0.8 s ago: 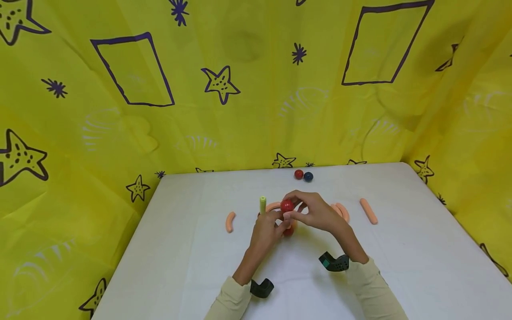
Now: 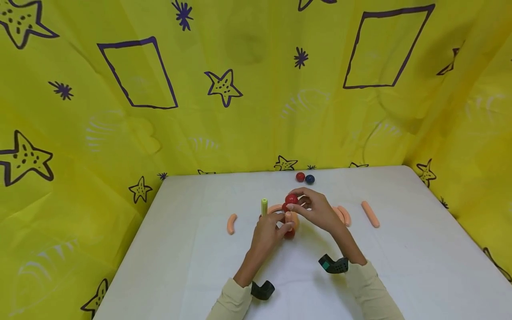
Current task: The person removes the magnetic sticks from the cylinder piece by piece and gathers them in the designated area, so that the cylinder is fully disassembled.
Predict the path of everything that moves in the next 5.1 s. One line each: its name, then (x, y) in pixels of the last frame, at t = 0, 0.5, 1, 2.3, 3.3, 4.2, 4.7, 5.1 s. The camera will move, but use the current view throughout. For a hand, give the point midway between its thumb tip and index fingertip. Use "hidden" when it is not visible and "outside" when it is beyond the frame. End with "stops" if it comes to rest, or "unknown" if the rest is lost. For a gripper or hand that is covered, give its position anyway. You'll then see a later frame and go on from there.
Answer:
red magnetic ball: (291, 201) (298, 190) (292, 187) (289, 179) (294, 178) stops
right hand: (293, 202) (300, 190) (294, 187) (292, 177) (290, 165) (290, 213) (292, 221) (293, 224)

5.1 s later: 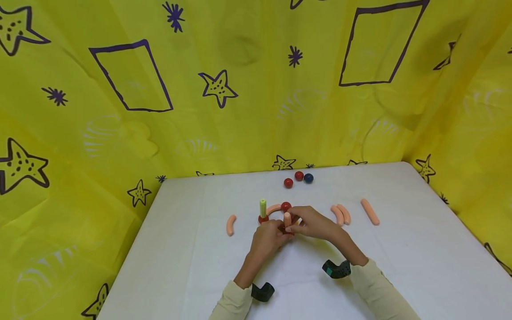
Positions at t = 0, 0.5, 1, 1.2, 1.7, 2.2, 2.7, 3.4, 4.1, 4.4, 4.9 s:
straight peach stick: (287, 220) (288, 220) (290, 219) (290, 220) (290, 219) (293, 214) (298, 208) (317, 200) (369, 197) (376, 204) (375, 209)
right hand: (291, 228) (292, 229) (293, 229) (293, 229) (294, 226) (294, 221) (300, 211) (320, 197) (373, 195) (381, 204) (382, 210)

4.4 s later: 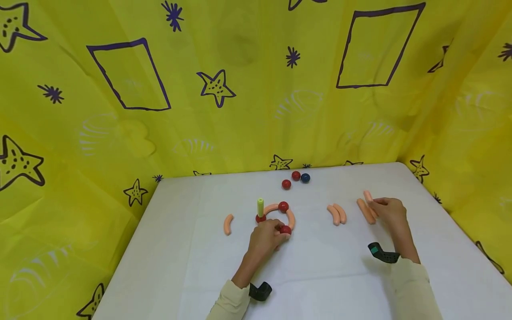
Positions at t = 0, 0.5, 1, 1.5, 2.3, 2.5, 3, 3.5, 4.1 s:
left hand: (291, 233) (291, 233) (291, 233) (291, 232) (289, 226) (281, 215) (261, 206) (264, 217) (263, 218)
right hand: (377, 203) (377, 209) (378, 209) (381, 206) (349, 184) (327, 185) (282, 198) (263, 210) (263, 215)

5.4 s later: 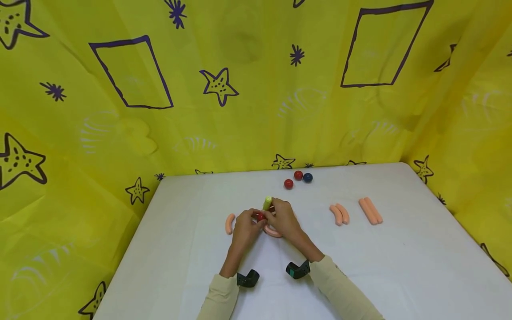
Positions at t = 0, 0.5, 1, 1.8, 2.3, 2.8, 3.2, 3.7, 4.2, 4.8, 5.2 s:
straight lime green stick: (266, 205) (272, 202) (278, 194) (312, 183) (372, 190) (382, 206) stops
left hand: (267, 218) (267, 218) (267, 218) (268, 217) (268, 218) (268, 218) (268, 218) (268, 218) (268, 218) (267, 216) (281, 225)
right hand: (268, 210) (271, 206) (281, 199) (318, 187) (378, 194) (391, 211) (391, 210) (389, 209) (392, 205) (334, 199) (298, 228)

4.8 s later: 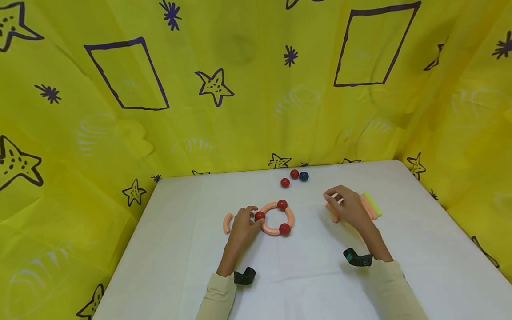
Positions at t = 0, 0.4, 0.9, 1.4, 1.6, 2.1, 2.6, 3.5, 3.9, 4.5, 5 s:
red magnetic ball: (260, 216) (260, 216) (260, 216) (260, 216) (260, 216) (260, 216) (261, 216) (263, 216) (269, 215) (274, 218) (274, 218)
red magnetic ball: (282, 204) (282, 204) (282, 204) (282, 204) (282, 204) (282, 204) (282, 204) (287, 208) (294, 225) (294, 238) (294, 238)
red magnetic ball: (285, 229) (285, 229) (285, 229) (285, 228) (285, 228) (287, 227) (285, 229) (283, 234) (271, 241) (265, 243) (265, 243)
curved peach stick: (270, 205) (270, 205) (270, 205) (270, 205) (270, 205) (270, 205) (270, 205) (274, 208) (283, 215) (283, 221) hidden
curved peach stick: (290, 216) (290, 216) (288, 211) (289, 210) (289, 210) (290, 210) (291, 215) (292, 224) (287, 241) (282, 250) (282, 250)
left hand: (264, 215) (278, 223) (282, 233) (281, 232) (281, 232) (280, 236) (271, 223) (264, 230) (264, 224) stops
right hand: (330, 197) (294, 226) (288, 231) (286, 231) (286, 231) (288, 230) (287, 220) (289, 210) (297, 226) (286, 219) (277, 218)

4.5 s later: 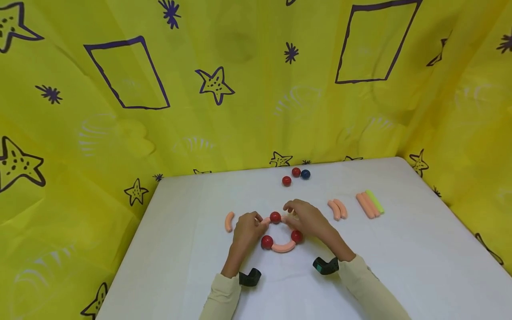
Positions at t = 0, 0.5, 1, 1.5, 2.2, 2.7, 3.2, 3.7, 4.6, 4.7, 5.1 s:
curved peach stick: (264, 222) (265, 222) (265, 222) (262, 221) (227, 211) (222, 217) (223, 219) stops
left hand: (269, 223) (269, 223) (269, 223) (267, 223) (232, 210) (225, 216) (225, 217) (224, 216) (270, 218) (272, 219) (276, 221)

